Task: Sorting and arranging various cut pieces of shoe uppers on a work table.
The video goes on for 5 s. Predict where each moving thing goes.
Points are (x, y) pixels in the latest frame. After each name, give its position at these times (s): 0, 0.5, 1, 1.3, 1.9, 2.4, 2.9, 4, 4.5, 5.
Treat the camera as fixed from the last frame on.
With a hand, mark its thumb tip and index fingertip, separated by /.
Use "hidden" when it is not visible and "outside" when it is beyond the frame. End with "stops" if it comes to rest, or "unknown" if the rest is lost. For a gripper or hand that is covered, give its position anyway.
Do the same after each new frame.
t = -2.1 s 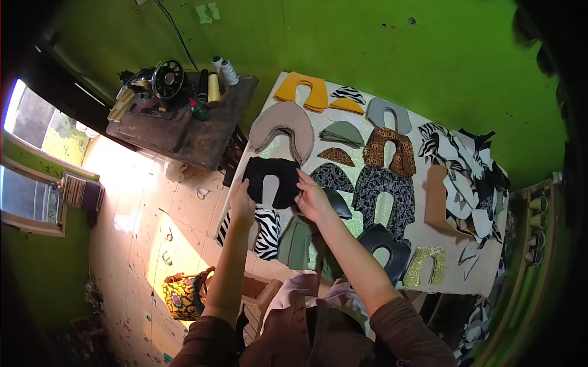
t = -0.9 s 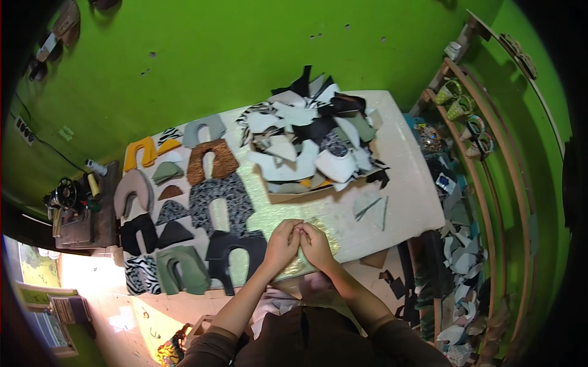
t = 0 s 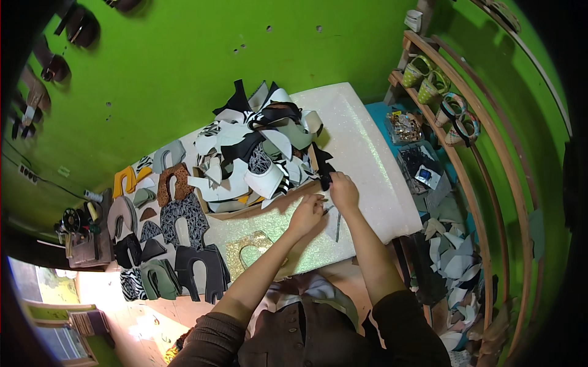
black glittery U-shaped shoe upper: (323, 167) (309, 202) (290, 229) (279, 219) (261, 224) (267, 228) (265, 230) (265, 243) (229, 255) (215, 249)
black U-shaped shoe upper: hidden hidden hidden hidden hidden hidden hidden (272, 212) (269, 213) (244, 241)
left hand: (320, 206)/(321, 197) (309, 211)/(304, 206) (282, 235)/(281, 217) (275, 235)/(267, 212) (240, 213)/(240, 209) (248, 229)/(240, 219) (251, 223)/(249, 220) (255, 250)/(259, 244) (232, 249)/(239, 245) (213, 244)/(220, 238)
right hand: (331, 185)/(332, 177) (312, 231)/(311, 222) (295, 221)/(295, 216) (292, 219)/(290, 204) (282, 232)/(284, 223) (277, 218)/(279, 213) (288, 236)/(293, 229) (283, 230)/(285, 230) (280, 214)/(284, 203) (259, 240)/(266, 240)

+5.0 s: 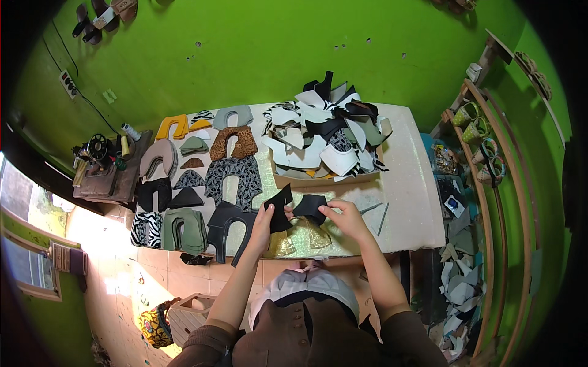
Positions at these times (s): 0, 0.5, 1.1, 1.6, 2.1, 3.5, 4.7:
black glittery U-shaped shoe upper: (279, 207) (268, 210) (284, 224) (287, 232) (287, 230) (267, 204) (157, 190)
black U-shaped shoe upper: (311, 207) (306, 219) (302, 216) (297, 209) hidden hidden hidden
left hand: (272, 205)/(279, 203) (263, 208)/(269, 200) (286, 221)/(288, 212) (289, 222)/(294, 216) (277, 215)/(289, 215) (249, 206)/(254, 202) (151, 198)/(149, 192)
right hand: (321, 212)/(324, 215) (311, 201)/(314, 197) (307, 207)/(307, 196) (298, 219)/(300, 210) (303, 218)/(304, 208) (288, 214)/(278, 205) (173, 202)/(176, 191)

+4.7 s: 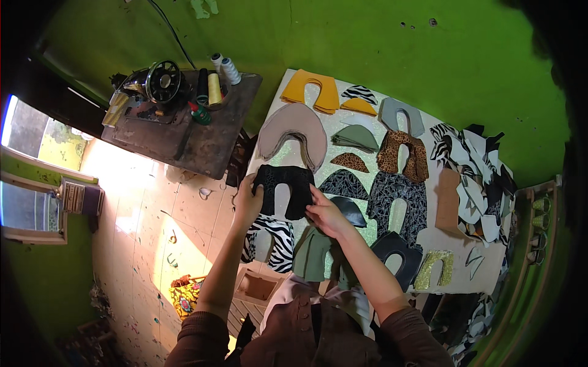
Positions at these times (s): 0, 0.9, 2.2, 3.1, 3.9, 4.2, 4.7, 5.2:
zebra-print half-moon pieces with white backing: (473, 256) (473, 256) (473, 256) (475, 258) (467, 265) (465, 268) (461, 273) (460, 272)
left hand: (263, 186)/(257, 174) (284, 185)/(286, 168) (388, 254)/(394, 241) (454, 263)/(456, 256) (453, 270)/(459, 250) (450, 273)/(455, 254) (447, 277)/(454, 259) (447, 274)/(450, 258)
right hand: (308, 205)/(307, 186) (297, 181)/(297, 165) (392, 251)/(395, 236) (455, 259)/(465, 247) (463, 264)/(462, 254) (455, 270)/(465, 255) (450, 281)/(457, 260) (450, 279)/(458, 257)

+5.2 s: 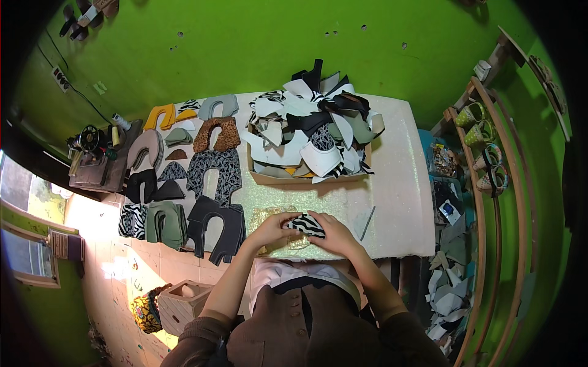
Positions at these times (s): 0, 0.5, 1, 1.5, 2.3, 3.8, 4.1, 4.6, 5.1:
zebra-print half-moon pieces with white backing: (304, 225) (307, 225) (311, 217) (329, 214) (327, 216) (243, 222) (196, 200) (168, 150) (182, 105)
zebra-print half-moon piece: (364, 223) (364, 223) (364, 223) (367, 218) (350, 219) (246, 220) (201, 199) (172, 151) (184, 105)
left hand: (299, 234)/(302, 215) (301, 233)/(304, 215) (303, 222)/(303, 216) (318, 219)/(320, 213) (312, 217)/(319, 212) (252, 232)/(245, 211) (204, 214)/(197, 194) (173, 164)/(171, 149) (184, 116)/(183, 106)
right hand: (310, 240)/(311, 211) (311, 241)/(310, 211) (325, 228)/(334, 205) (352, 228)/(361, 216) (363, 216)/(357, 208) (261, 233)/(255, 207) (215, 215)/(210, 188) (190, 162)/(190, 145) (199, 113)/(199, 103)

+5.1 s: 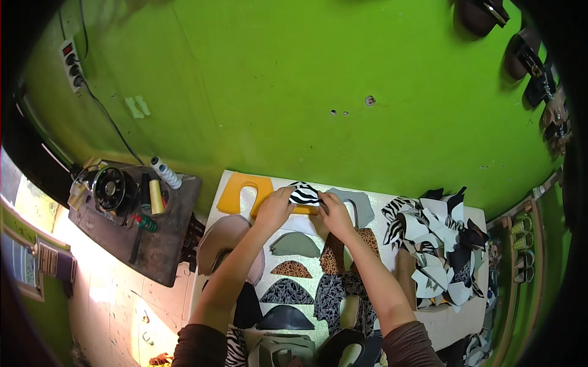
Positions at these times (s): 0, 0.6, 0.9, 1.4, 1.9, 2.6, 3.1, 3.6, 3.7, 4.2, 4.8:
zebra-print half-moon piece: hidden hidden hidden hidden (438, 275) (439, 288) (419, 307) (400, 296) (399, 298) (414, 299) (412, 304)
zebra-print half-moon piece: hidden hidden hidden hidden hidden hidden hidden (428, 257) (428, 258) (450, 272) (424, 313)
left hand: (294, 205)/(293, 189) (285, 195)/(288, 186) (295, 199)/(292, 190) (296, 237)/(292, 229) (384, 295)/(389, 286) (433, 299)/(432, 283) (417, 309)/(415, 304) (393, 302)/(394, 304) (392, 303)/(393, 305) (404, 302)/(405, 306) (415, 306)/(415, 309)
right hand: (320, 208)/(320, 193) (314, 198)/(315, 188) (313, 206)/(309, 193) (318, 248)/(310, 239) (396, 302)/(395, 294) (446, 287)/(447, 270) (430, 306)/(428, 298) (423, 273)/(422, 268) (428, 268)/(426, 264) (465, 255)/(462, 247) (421, 301)/(416, 298)

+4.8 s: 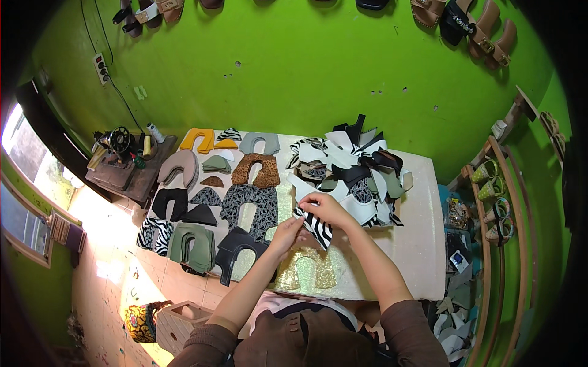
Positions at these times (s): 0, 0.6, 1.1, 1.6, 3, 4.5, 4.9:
zebra-print half-moon piece: (301, 215) (298, 217) (309, 234) (305, 228) (250, 227) (233, 138) (238, 139)
zebra-print half-moon piece: (318, 228) (311, 218) (316, 221) (314, 227) (252, 226) (233, 137) (237, 137)
left hand: (304, 217)/(308, 224) (298, 217)/(304, 222) (298, 223)/(304, 229) (301, 229)/(307, 232) (248, 225)/(248, 218) (221, 145)/(225, 137) (226, 143)/(230, 134)
right hand: (304, 208)/(304, 208) (312, 227)/(318, 210) (317, 232)/(322, 213) (313, 239)/(320, 216) (251, 238)/(258, 214) (238, 146)/(239, 134) (243, 143)/(244, 132)

